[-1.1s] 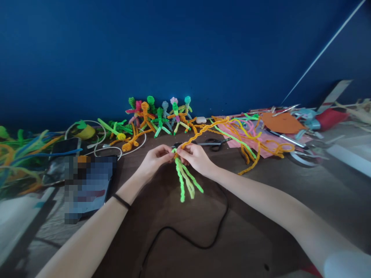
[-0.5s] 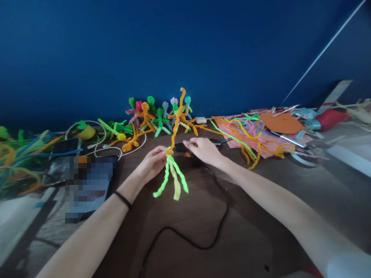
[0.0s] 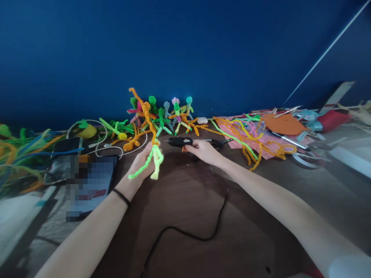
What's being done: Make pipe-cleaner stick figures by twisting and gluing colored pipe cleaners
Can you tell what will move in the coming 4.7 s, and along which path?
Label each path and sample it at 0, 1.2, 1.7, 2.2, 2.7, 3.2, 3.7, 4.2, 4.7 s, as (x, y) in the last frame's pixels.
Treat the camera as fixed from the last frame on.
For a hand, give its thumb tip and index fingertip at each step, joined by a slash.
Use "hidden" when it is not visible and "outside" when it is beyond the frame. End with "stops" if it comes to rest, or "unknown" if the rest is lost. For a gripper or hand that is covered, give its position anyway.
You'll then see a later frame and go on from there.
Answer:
green and orange pipe-cleaner figure: (155, 144) (164, 152) stops
black hot glue gun: (182, 142) (184, 144) (184, 144) (184, 144) (184, 144) (184, 144) (186, 142) (189, 135) (187, 145)
left hand: (155, 144)/(155, 144) (164, 152)/(162, 151) (163, 151)/(162, 151) (165, 153)/(163, 150) stops
right hand: (185, 146)/(192, 152) (186, 152)/(191, 156) (185, 152)/(193, 159) (186, 152)/(194, 160) (186, 152)/(195, 161) (186, 152)/(191, 160) (188, 146)/(185, 151) (192, 134)/(191, 148) (187, 143)/(198, 153)

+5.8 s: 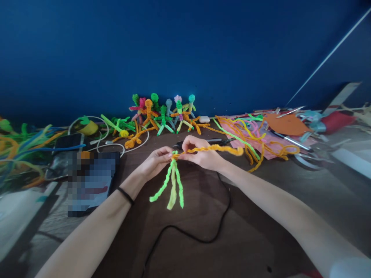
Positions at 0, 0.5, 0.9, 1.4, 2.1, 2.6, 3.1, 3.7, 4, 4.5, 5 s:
green and orange pipe-cleaner figure: (174, 158) (174, 157) (174, 156) (175, 156) (180, 153) stops
left hand: (175, 156)/(173, 155) (174, 156)/(172, 154) (173, 154)/(172, 153) (175, 155)/(174, 153) (176, 147)/(176, 147) (180, 150)/(178, 150) (178, 150)/(178, 151) (179, 150)/(174, 147) (176, 147)/(178, 147) (183, 149)/(181, 152) (181, 150)/(179, 152)
right hand: (180, 156)/(187, 153) (180, 152)/(183, 155) (179, 153)/(184, 155) (180, 154)/(181, 155) (182, 146)/(183, 150) (183, 147)/(183, 149) (184, 149)/(184, 148) (184, 149)/(186, 147) (184, 148)/(186, 147) (184, 149)/(187, 151) (186, 151)/(185, 150)

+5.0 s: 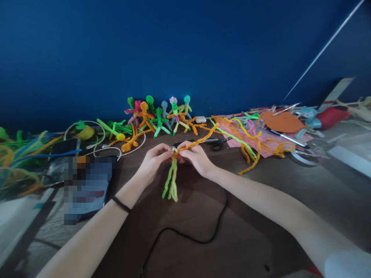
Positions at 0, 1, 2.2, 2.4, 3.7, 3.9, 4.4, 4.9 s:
green and orange pipe-cleaner figure: (175, 157) (174, 157) (176, 154) (176, 154) (159, 149) (161, 150) (164, 152) (165, 152)
black hot glue gun: (182, 144) (182, 144) (182, 144) (182, 144) (185, 137) (184, 140) stops
left hand: (174, 153)/(172, 154) (173, 152)/(168, 149) (175, 154)/(175, 154) (176, 153)/(175, 153) (159, 148)/(155, 149) (161, 148)/(157, 149) (163, 150)/(160, 150) (163, 150)/(161, 151)
right hand: (179, 153)/(179, 152) (176, 152)/(175, 153) (177, 152)/(176, 154) (176, 151)/(176, 152) (188, 144)/(185, 149) (190, 147)/(186, 149) (185, 145)/(185, 149) (186, 145)/(186, 149)

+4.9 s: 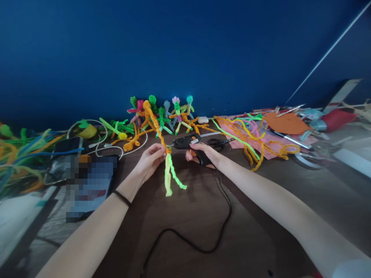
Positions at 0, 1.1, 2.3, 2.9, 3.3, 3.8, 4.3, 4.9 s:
green and orange pipe-cleaner figure: (168, 152) (168, 151) (167, 151) (168, 151) (166, 149) (168, 151) (176, 155) (181, 158)
left hand: (166, 150)/(164, 150) (165, 150)/(162, 150) (164, 150)/(162, 150) (164, 149)/(161, 150) (163, 149)/(160, 149) (164, 150)/(161, 150) (174, 154)/(173, 154) (179, 153)/(178, 157)
right hand: (189, 145)/(189, 149) (189, 146)/(194, 154) (188, 146)/(198, 155) (189, 146)/(194, 154) (192, 137)/(188, 139) (191, 138)/(198, 153) (188, 143)/(190, 144) (181, 150)/(184, 151)

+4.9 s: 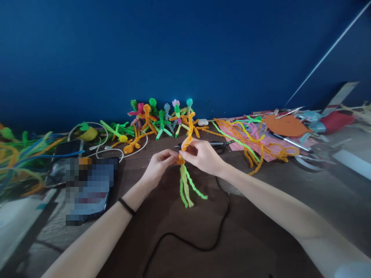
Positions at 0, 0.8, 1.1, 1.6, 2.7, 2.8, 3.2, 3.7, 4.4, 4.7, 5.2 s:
green and orange pipe-cleaner figure: (181, 161) (178, 158) (176, 158) (175, 157) (178, 158) (178, 158) (178, 155) (181, 155) (179, 156) (179, 156) (164, 150)
black hot glue gun: (181, 147) (181, 147) (181, 147) (181, 147) (181, 147) (181, 147) (181, 147) (181, 147) (181, 147) (181, 147) (189, 146)
left hand: (179, 156)/(178, 159) (175, 154)/(174, 156) (172, 152)/(172, 154) (171, 152)/(170, 154) (173, 153)/(172, 156) (173, 153)/(174, 155) (172, 151)/(168, 149) (179, 153)/(178, 153) (177, 154)/(176, 155) (176, 153)/(174, 154) (161, 147)/(160, 149)
right hand: (181, 153)/(184, 154) (184, 148)/(185, 151) (183, 149)/(183, 150) (184, 151)/(183, 151) (183, 155)/(182, 154) (184, 155)/(182, 153) (183, 152)/(181, 151) (183, 150)/(182, 152) (180, 151)/(182, 153) (180, 150)/(183, 153) (190, 152)/(198, 146)

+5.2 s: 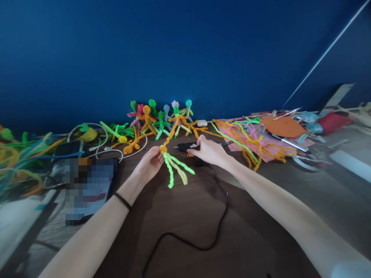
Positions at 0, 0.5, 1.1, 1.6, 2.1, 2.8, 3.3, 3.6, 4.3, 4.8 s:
green and orange pipe-cleaner figure: (163, 151) (158, 148) (168, 157) (173, 160) (175, 161) (164, 154) (164, 155) (164, 155) (165, 154) (168, 158)
black hot glue gun: (188, 147) (184, 135) (191, 143) (187, 137) (188, 135) (184, 148) (184, 148) (184, 149) (191, 139) (188, 145)
left hand: (160, 148)/(159, 150) (154, 147)/(155, 147) (167, 153)/(164, 155) (172, 157)/(170, 159) (173, 157)/(171, 159) (162, 152)/(164, 152) (163, 151)/(164, 152) (163, 152)/(163, 153) (162, 152)/(163, 151) (167, 154)/(167, 155)
right hand: (189, 153)/(197, 147) (187, 147)/(189, 141) (185, 154)/(186, 151) (181, 153)/(183, 149) (181, 151)/(182, 150) (182, 157)/(187, 162) (181, 159)/(186, 163) (181, 160)/(185, 163) (186, 145)/(186, 151) (185, 149)/(198, 157)

